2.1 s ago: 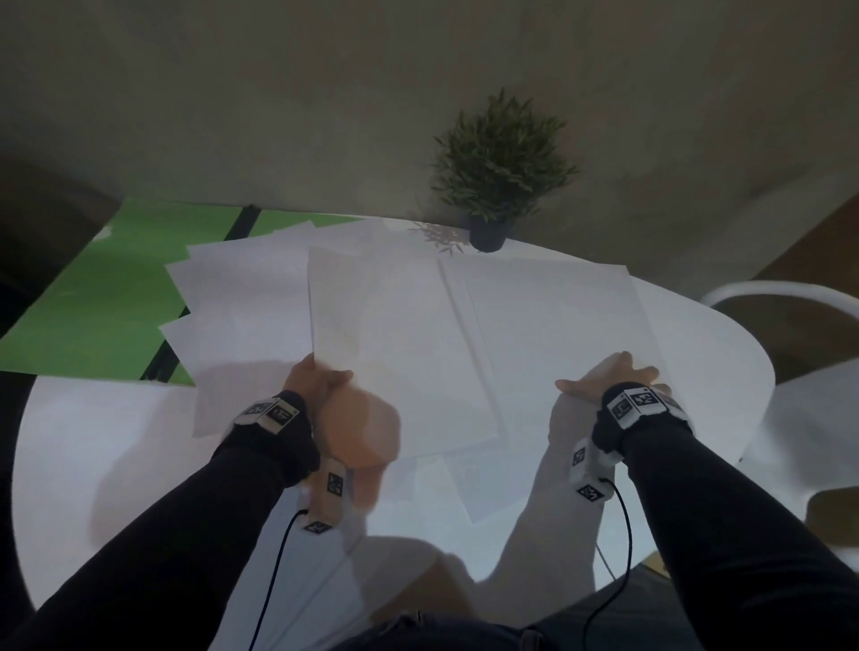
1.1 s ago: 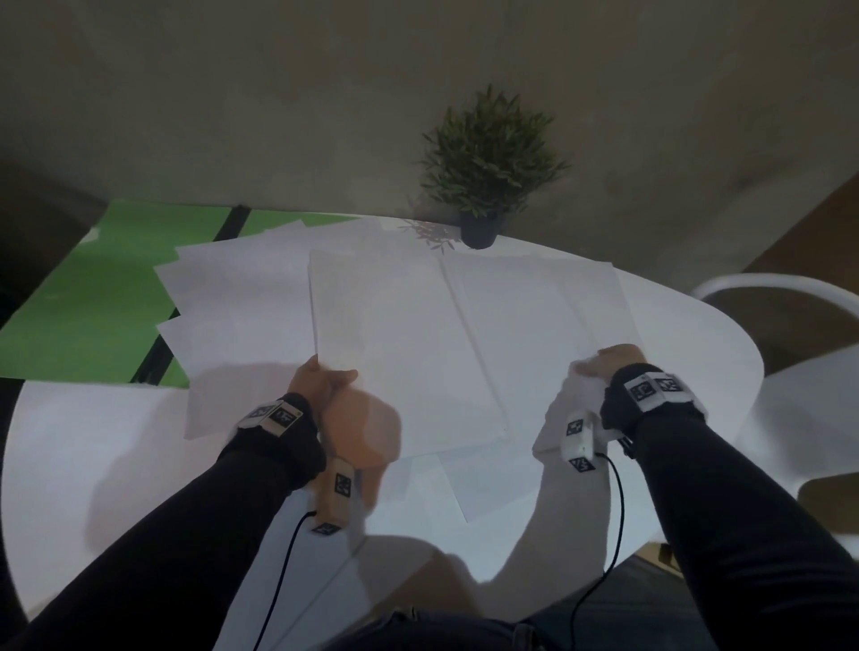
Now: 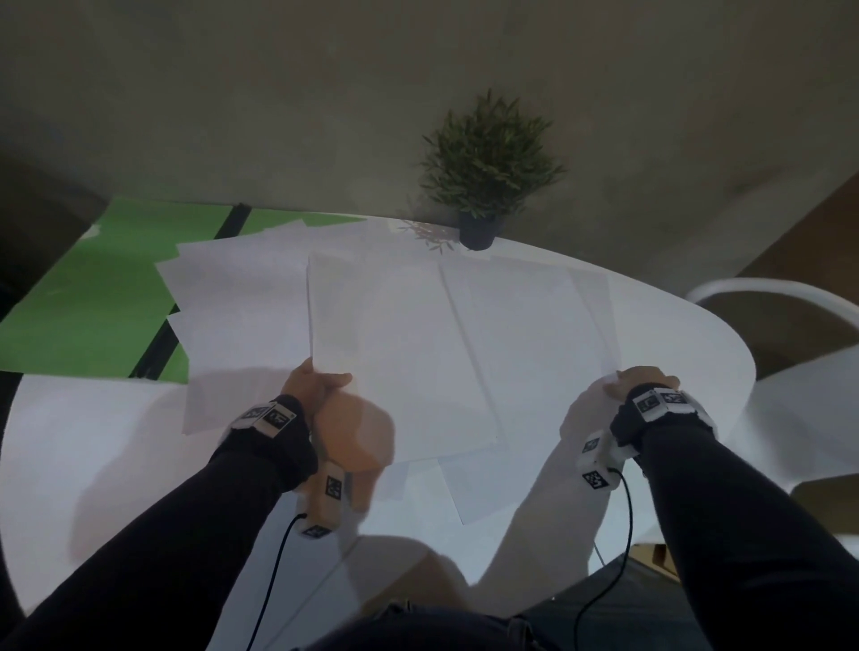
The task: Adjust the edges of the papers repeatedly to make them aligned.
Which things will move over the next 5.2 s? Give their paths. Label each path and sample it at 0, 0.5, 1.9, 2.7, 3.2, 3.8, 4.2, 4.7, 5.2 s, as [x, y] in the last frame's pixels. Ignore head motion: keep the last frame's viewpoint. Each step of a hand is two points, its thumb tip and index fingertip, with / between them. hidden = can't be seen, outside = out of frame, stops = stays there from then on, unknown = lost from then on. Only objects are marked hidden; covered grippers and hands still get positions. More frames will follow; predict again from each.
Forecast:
stack of white paper: [396, 354] [394, 356] [391, 362] [380, 357] [387, 361] [387, 360] [383, 360] [347, 367] [356, 376]
loose white paper sheets: [540, 357] [524, 353] [509, 146] [390, 340] hidden hidden hidden hidden hidden
loose white paper sheets: hidden hidden hidden hidden [487, 350] [483, 355] [472, 338] [421, 241] [336, 288]
left hand: [350, 380]/[344, 366] [350, 383]/[350, 370] [351, 390]/[343, 381] [352, 380]/[336, 388] [355, 386]/[336, 387] [355, 384]/[335, 386] [352, 384]/[336, 384] [312, 392]/[304, 393] [279, 394]/[282, 398]
right hand: [607, 390]/[626, 381] [567, 390]/[590, 386] [535, 166]/[557, 106] [418, 383]/[429, 360] [503, 384]/[527, 378] [476, 346]/[514, 345] [473, 355]/[485, 347] [444, 227]/[448, 207] [433, 296]/[436, 292]

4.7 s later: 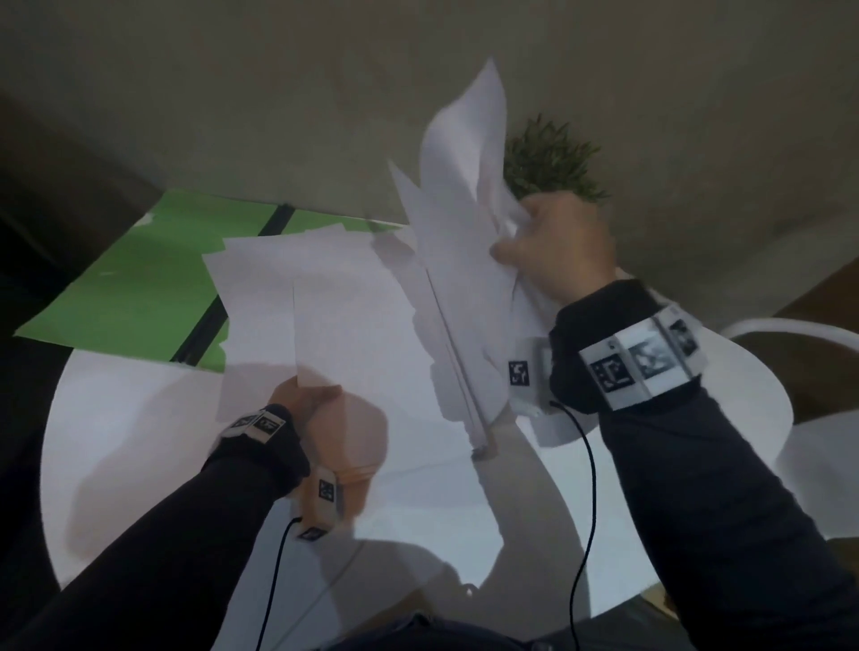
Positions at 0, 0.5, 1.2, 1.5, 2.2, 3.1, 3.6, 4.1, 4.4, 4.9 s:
loose white paper sheets: [470, 255] [380, 293] [437, 343] [458, 179] [381, 346] hidden hidden hidden hidden hidden
loose white paper sheets: hidden hidden hidden hidden [508, 329] [489, 327] [476, 250] [495, 145] [423, 276] [479, 271]
left hand: [343, 392]/[335, 392] [310, 391]/[312, 395] [343, 387]/[335, 393] [340, 401]/[332, 396] [343, 387]/[333, 390] [342, 389]/[333, 385] [344, 392]/[337, 393] [345, 389]/[333, 397] [301, 348]/[312, 380] [344, 393]/[333, 394]
right hand: [496, 243]/[501, 224] [476, 309]/[478, 305] [477, 360]/[490, 352] [491, 196]/[491, 182] [417, 350]/[426, 353] [485, 369]/[515, 345] [493, 296]/[517, 261] [516, 142]/[554, 118] [477, 290]/[499, 280] [495, 296]/[502, 295]

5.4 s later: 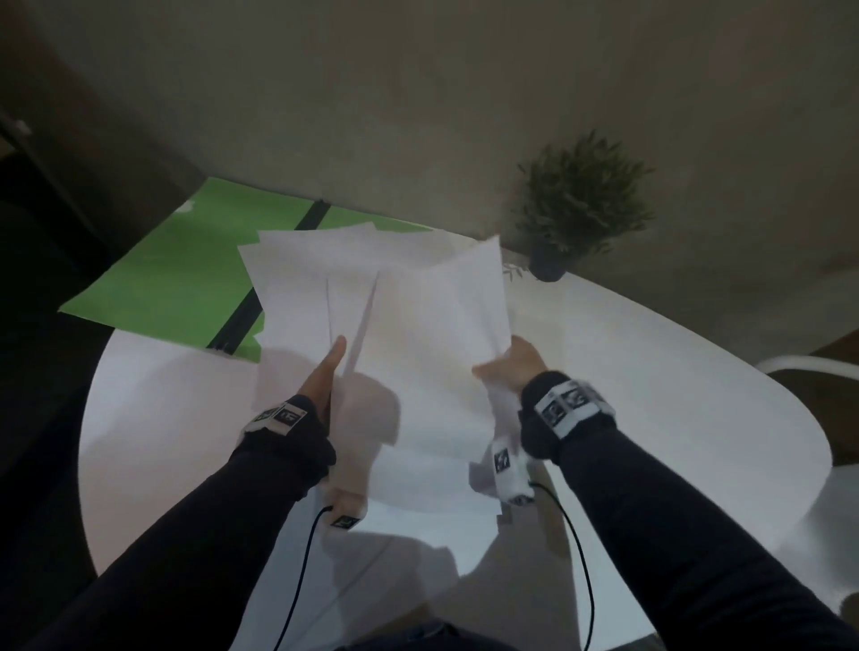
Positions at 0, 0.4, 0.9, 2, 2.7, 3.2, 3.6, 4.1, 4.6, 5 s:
stack of white paper: [419, 376] [418, 377] [493, 257] [463, 259] [466, 251] [461, 265] [486, 280] [462, 253] [453, 267] [452, 274]
left hand: [352, 344]/[374, 383] [384, 374]/[381, 348] [425, 319]/[438, 273] [416, 273]/[385, 249] [441, 274]/[399, 235] [437, 268]/[404, 238] [432, 294]/[419, 280] [412, 267]/[407, 251] [399, 277]/[387, 261] [416, 310]/[395, 289]
right hand: [472, 372]/[485, 358] [471, 372]/[497, 346] [537, 297]/[518, 297] [529, 270]/[537, 273] [616, 80]/[630, 118] [600, 141]/[639, 123] [632, 201]/[620, 206] [533, 255]/[553, 241] [510, 281]/[527, 265] [502, 274]/[516, 263]

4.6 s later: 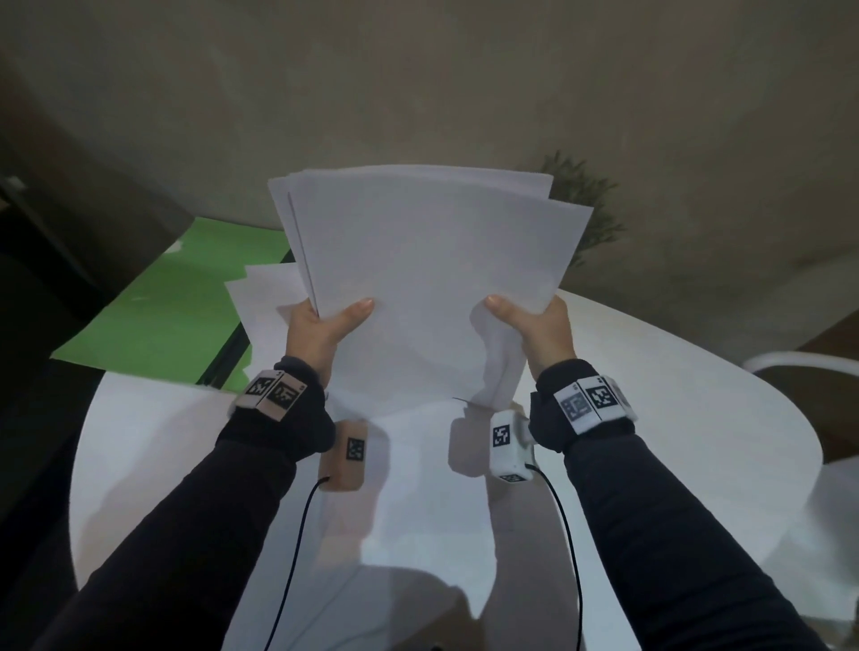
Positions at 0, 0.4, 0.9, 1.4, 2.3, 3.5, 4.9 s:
stack of white paper: [427, 290] [426, 297] [335, 351] [336, 415] [341, 424] [325, 421] [348, 404]
loose white paper sheets: hidden hidden [469, 380] [448, 374] [464, 278] [379, 370] hidden
left hand: [374, 304]/[363, 289] [393, 334]/[373, 315] [296, 363]/[288, 356] [303, 418]/[281, 420] [311, 412]/[305, 416] [297, 420]/[300, 423] [304, 402]/[290, 407]
right hand: [482, 300]/[498, 284] [475, 294]/[488, 282] [486, 392]/[523, 400] [465, 419]/[483, 417] [517, 240]/[530, 234] [417, 417]/[406, 393] [449, 357]/[480, 356]

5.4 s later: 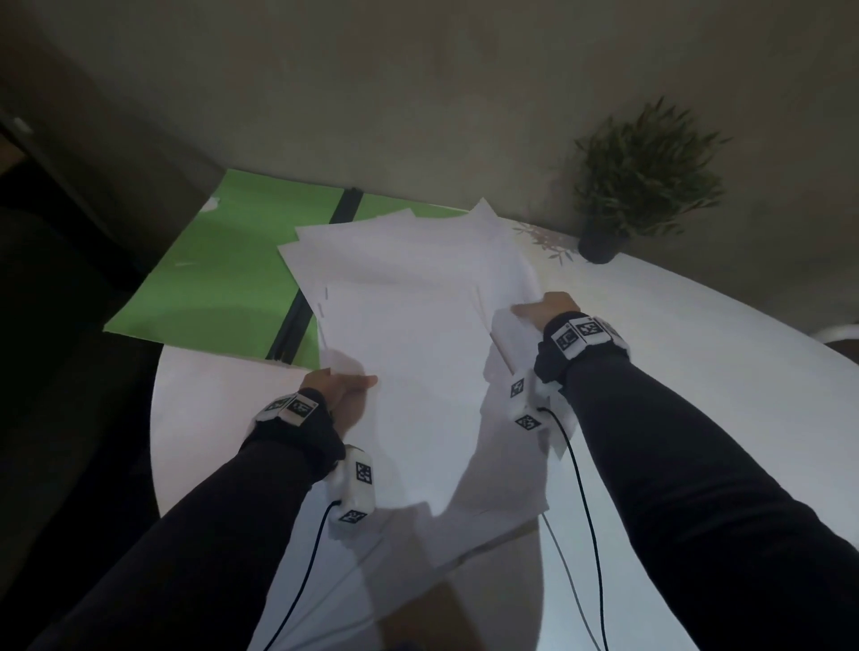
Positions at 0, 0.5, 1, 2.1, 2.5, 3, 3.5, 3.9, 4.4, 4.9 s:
stack of white paper: [420, 383] [421, 388] [426, 417] [423, 379] [436, 380] [414, 375] [438, 197] [440, 209] [421, 213] [434, 242]
loose white paper sheets: [499, 289] [525, 211] [447, 295] [418, 346] hidden hidden hidden hidden hidden hidden
left hand: [375, 379]/[353, 383] [378, 382]/[359, 387] [339, 365]/[340, 376] [357, 359]/[352, 391] [336, 330]/[339, 353] [375, 377]/[375, 352] [384, 229]/[345, 221] [385, 254]/[331, 229] [385, 260]/[348, 220] [375, 248]/[349, 234]
right hand: [514, 309]/[543, 302] [588, 205]/[602, 202] [524, 312]/[538, 305] [465, 364]/[489, 366] [518, 372]/[531, 357] [490, 361]/[519, 338] [502, 262]/[513, 251] [490, 249]/[529, 231] outside/[600, 68] [573, 137]/[566, 149]

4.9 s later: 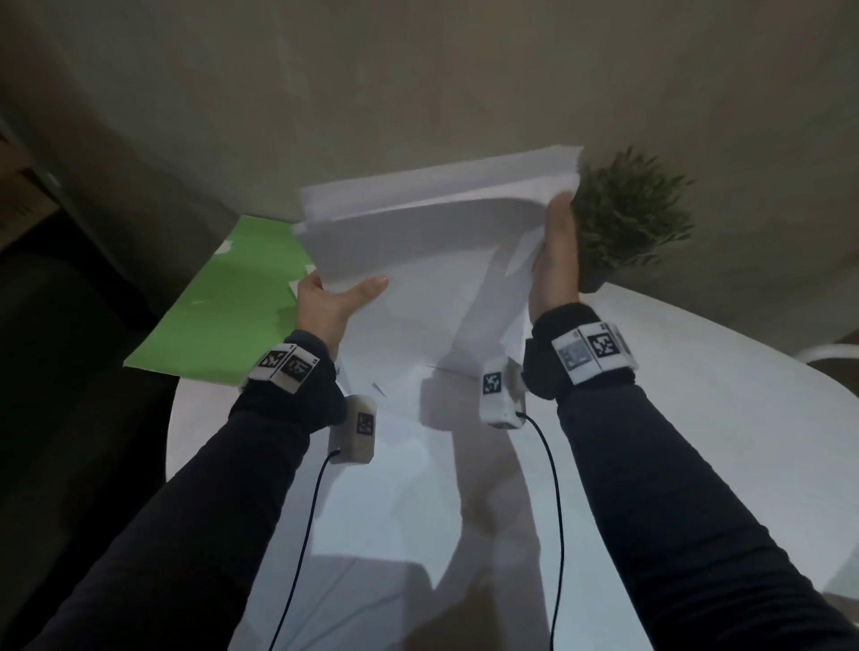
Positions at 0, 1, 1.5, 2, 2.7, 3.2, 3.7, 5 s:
stack of white paper: [436, 275] [405, 298] [385, 409] [387, 421] [378, 407] [369, 397] [373, 397] [366, 392]
loose white paper sheets: hidden hidden [475, 363] [484, 247] [401, 383] hidden hidden hidden
left hand: [383, 282]/[360, 270] [367, 328]/[356, 304] [328, 432]/[328, 428] [343, 417]/[340, 422] [333, 403]/[326, 409] [320, 403]/[313, 403] [322, 400]/[316, 398] [320, 405]/[324, 411]
right hand: [552, 185]/[548, 194] [502, 293]/[517, 286] [490, 404]/[507, 383] [514, 257]/[530, 240] [445, 350]/[467, 370] [460, 366]/[485, 361] [463, 347]/[482, 343] [476, 356]/[479, 372]

